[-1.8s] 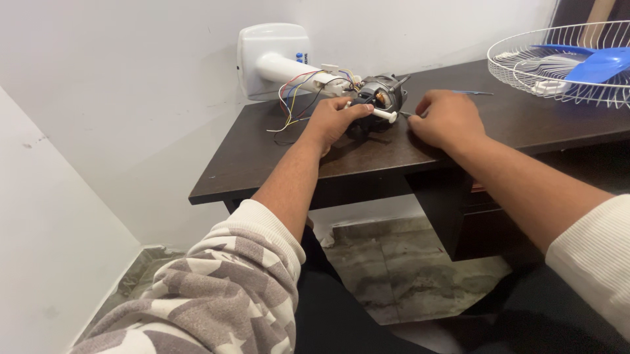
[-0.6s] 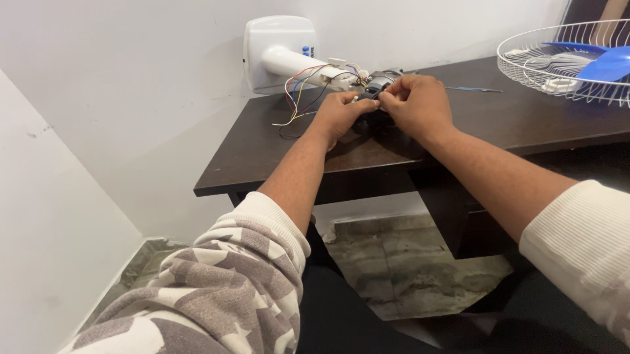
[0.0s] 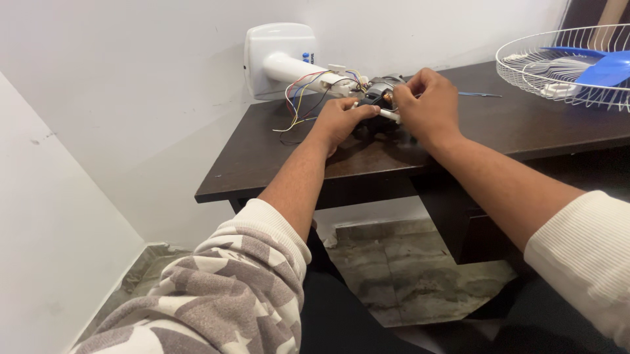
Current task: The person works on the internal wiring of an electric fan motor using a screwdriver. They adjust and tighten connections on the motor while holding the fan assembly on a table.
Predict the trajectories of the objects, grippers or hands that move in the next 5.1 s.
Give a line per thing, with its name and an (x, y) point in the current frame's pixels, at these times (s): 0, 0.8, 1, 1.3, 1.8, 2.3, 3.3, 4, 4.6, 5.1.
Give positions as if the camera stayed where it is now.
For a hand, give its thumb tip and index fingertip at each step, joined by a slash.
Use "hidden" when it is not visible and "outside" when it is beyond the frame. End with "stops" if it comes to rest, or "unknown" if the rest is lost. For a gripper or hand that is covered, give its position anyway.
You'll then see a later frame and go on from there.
white rod with black plastic cover: (380, 112) (382, 110) (381, 109) (377, 106) (380, 109) (400, 99) (519, 90) (536, 97) stops
left hand: (376, 111)/(371, 116) (377, 109)/(370, 114) (377, 106)/(369, 113) (371, 92)/(366, 121) (364, 92)/(360, 123) (364, 93)/(355, 124) (363, 91)/(358, 120) (364, 94)/(358, 122) (364, 92)/(349, 123) (363, 92)/(350, 122)
right hand: (401, 89)/(406, 97) (417, 86)/(398, 100) (396, 97)/(394, 109) (384, 108)/(392, 113) (389, 111)/(399, 115) (416, 93)/(421, 108) (521, 104)/(532, 95) (558, 83)/(561, 89) outside/(610, 93) (623, 99)/(604, 101)

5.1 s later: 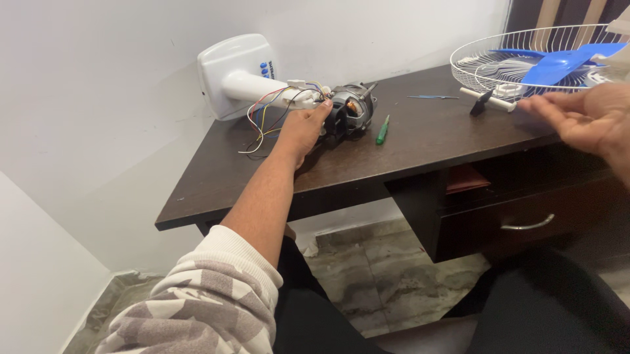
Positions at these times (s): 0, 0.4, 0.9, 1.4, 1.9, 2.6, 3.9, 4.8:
white fan stand with exposed motor and wires: (286, 94) (287, 95) (289, 95) (289, 98) (289, 97) (287, 95) (311, 90) (311, 90)
left hand: (328, 102)/(318, 132) (329, 103)/(320, 131) (329, 102)/(323, 131) (329, 103)/(318, 133) (330, 102)/(320, 132) (328, 101)/(319, 132) (570, 286)/(508, 283) (550, 337)/(547, 341)
right hand: (558, 96)/(543, 98) (555, 90)/(550, 90) (524, 91)/(529, 108) (527, 113)/(530, 110) (532, 118)/(530, 105) (491, 128)/(520, 138) (502, 120)/(520, 103) (476, 120)/(495, 102)

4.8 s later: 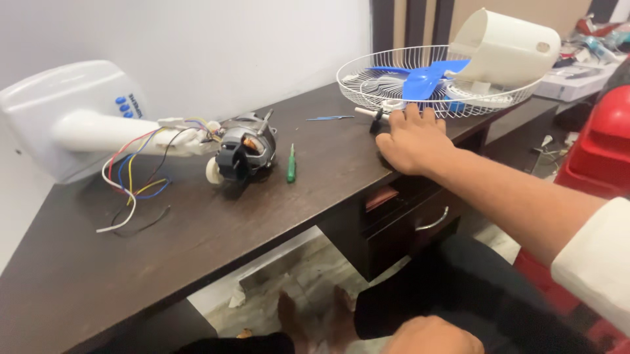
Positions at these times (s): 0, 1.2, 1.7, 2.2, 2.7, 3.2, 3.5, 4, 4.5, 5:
white fan stand with exposed motor and wires: (162, 139) (162, 139) (162, 139) (162, 139) (162, 139) (162, 139) (162, 139) (162, 139) (217, 97) (202, 105)
green screwdriver: (291, 165) (291, 165) (291, 165) (291, 165) (291, 165) (291, 165) (291, 165) (291, 165) (310, 142) (295, 149)
left hand: (466, 348)/(463, 349) (362, 288)/(349, 308) (357, 293)/(349, 314) (353, 309)/(351, 317) (400, 297)/(381, 301) (258, 89)/(261, 103) (222, 110)/(214, 124) (236, 108)/(234, 127) (245, 124)/(246, 130) (248, 133)/(252, 135)
right hand: (385, 138)/(399, 120) (394, 141)/(414, 133) (405, 140)/(407, 152) (385, 139)/(386, 149) (412, 137)/(405, 150) (406, 148)/(410, 150) (350, 142)/(351, 141) (306, 129)/(309, 123) (305, 129)/(308, 132) (302, 137)/(310, 135)

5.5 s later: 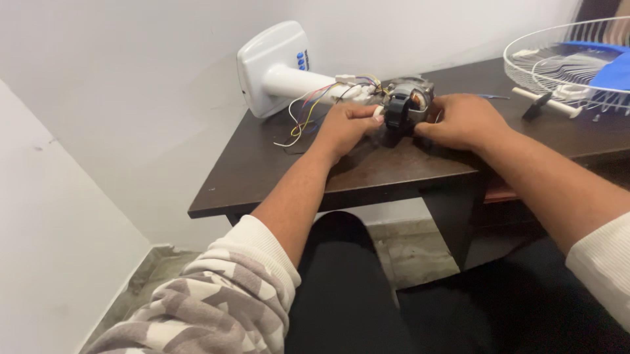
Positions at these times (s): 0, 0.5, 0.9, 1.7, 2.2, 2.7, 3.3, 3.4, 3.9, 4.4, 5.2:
white fan stand with exposed motor and wires: (335, 90) (344, 104) (328, 95) (329, 91) (329, 77) (324, 83) (324, 54) (317, 55) (302, 54) (291, 57) (293, 68)
green screwdriver: (426, 137) (462, 122) (456, 95) (393, 121) (400, 121) (398, 127) (386, 125) (387, 125) (395, 133) (392, 128) (417, 118)
left hand: (379, 121)/(384, 112) (348, 116)/(348, 117) (329, 101)/(316, 115) (365, 99)/(370, 93) (359, 88)/(363, 86) (364, 71)/(375, 77) (356, 57)/(336, 48) (351, 54)/(332, 47) (327, 57)/(326, 61) (321, 59)/(315, 64) (319, 74)/(308, 71)
right hand: (419, 132)/(433, 121) (475, 113)/(473, 120) (451, 70)/(456, 76) (376, 126)/(421, 87) (381, 124)/(423, 91) (380, 126)/(423, 90) (401, 103)/(396, 107) (409, 104)/(398, 117) (390, 108)/(395, 103) (400, 107)/(403, 105) (411, 76)/(406, 77)

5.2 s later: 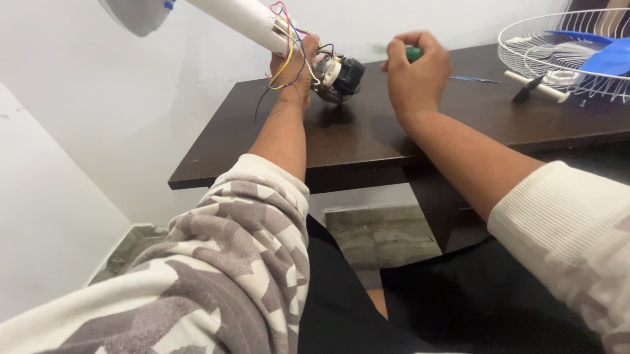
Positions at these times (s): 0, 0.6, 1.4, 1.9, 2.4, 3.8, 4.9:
green screwdriver: (408, 53) (375, 63) (373, 67) (375, 65) (376, 65) (381, 65) (374, 62)
left hand: (307, 46)/(295, 44) (315, 39)/(296, 31) (316, 33)/(292, 19) (317, 30)/(298, 29) (319, 32)/(305, 30) (311, 31)/(296, 31) (313, 37)/(291, 31)
right hand: (397, 42)/(392, 44) (369, 57)/(371, 60) (367, 60)/(371, 67) (370, 60)/(372, 69) (373, 58)/(376, 66) (375, 55)/(380, 64) (372, 50)/(374, 69)

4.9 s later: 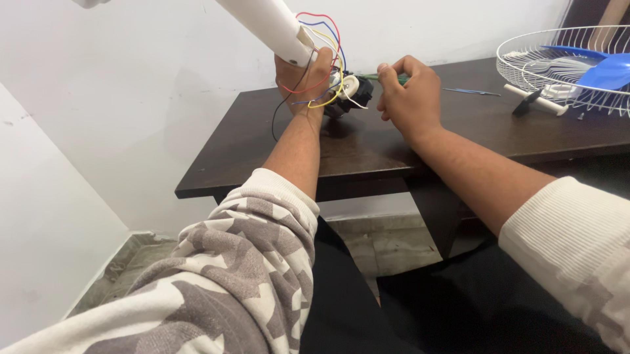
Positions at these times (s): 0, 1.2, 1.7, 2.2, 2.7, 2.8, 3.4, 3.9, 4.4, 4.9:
green screwdriver: (384, 78) (378, 84) (374, 83) (375, 84) (377, 84) (376, 83) (377, 83) (376, 84) (371, 87) (371, 96)
left hand: (324, 52)/(302, 47) (325, 51)/(295, 36) (323, 51)/(297, 41) (324, 52)/(297, 40) (324, 52)/(297, 41) (324, 53)/(299, 43) (324, 52)/(298, 40) (323, 52)/(298, 41) (318, 52)/(301, 43) (324, 50)/(305, 38)
right hand: (382, 66)/(384, 84) (384, 63)/(379, 91) (375, 73)/(375, 95) (380, 75)/(378, 94) (380, 72)/(378, 95) (381, 72)/(379, 95) (375, 74)/(379, 98) (375, 76)/(378, 97) (371, 81)/(376, 97) (378, 88)/(368, 101)

